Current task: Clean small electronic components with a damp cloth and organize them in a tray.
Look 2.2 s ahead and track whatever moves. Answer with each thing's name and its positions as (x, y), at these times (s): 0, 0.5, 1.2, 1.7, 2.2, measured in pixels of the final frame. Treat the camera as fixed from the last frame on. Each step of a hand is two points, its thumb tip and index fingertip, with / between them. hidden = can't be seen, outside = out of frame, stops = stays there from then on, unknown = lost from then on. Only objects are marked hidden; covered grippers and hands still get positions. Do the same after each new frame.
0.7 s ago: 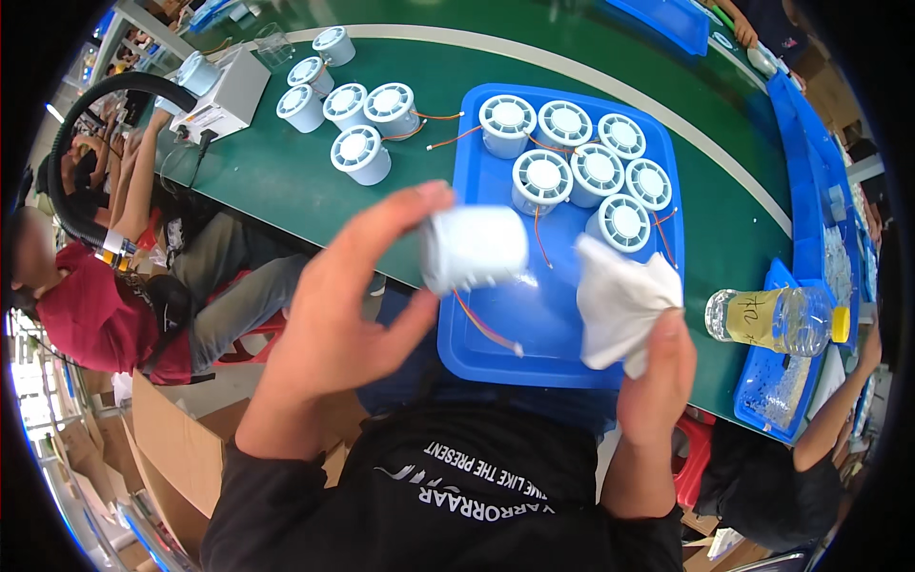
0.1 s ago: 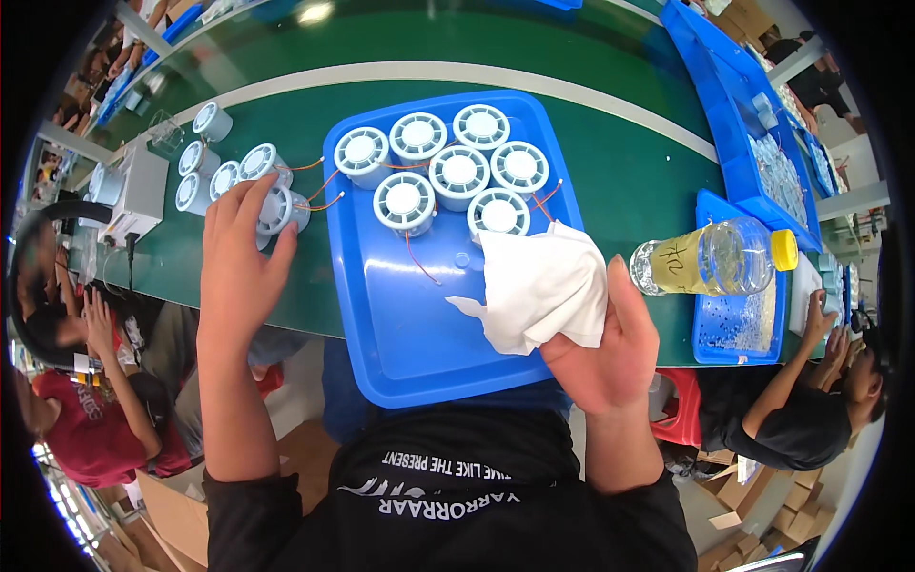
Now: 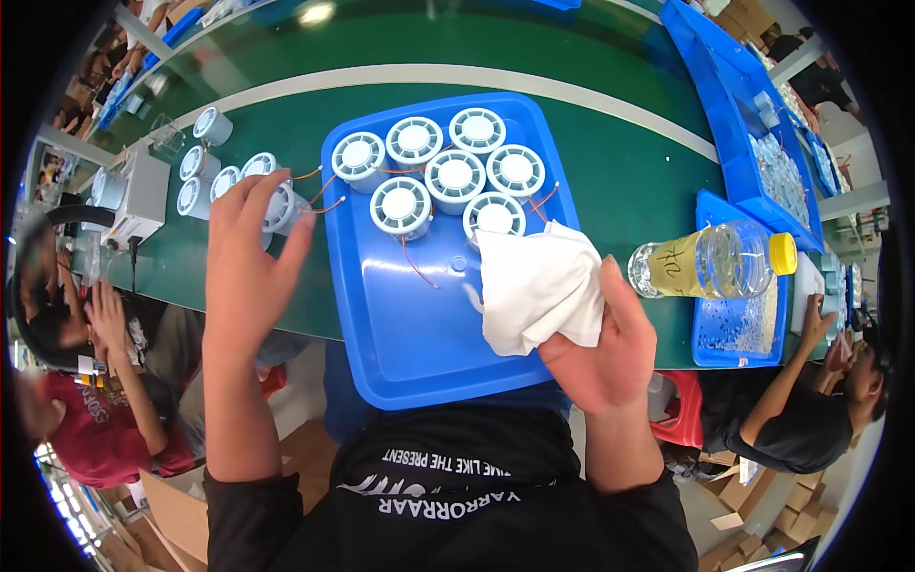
white cleaning cloth: (538, 289) (571, 309) (433, 353) (457, 296) (446, 285)
pale blue cylindrical component with wire: (400, 209) (404, 214) (431, 294) (456, 366) (450, 350)
left hand: (301, 223)/(286, 173) (408, 251)/(396, 198) (443, 388)/(409, 299) (471, 401)/(437, 312) (460, 391)/(441, 309)
right hand: (611, 257)/(540, 229) (602, 302)/(566, 302) (455, 407)/(447, 358) (481, 310)/(469, 324) (456, 305)/(463, 316)

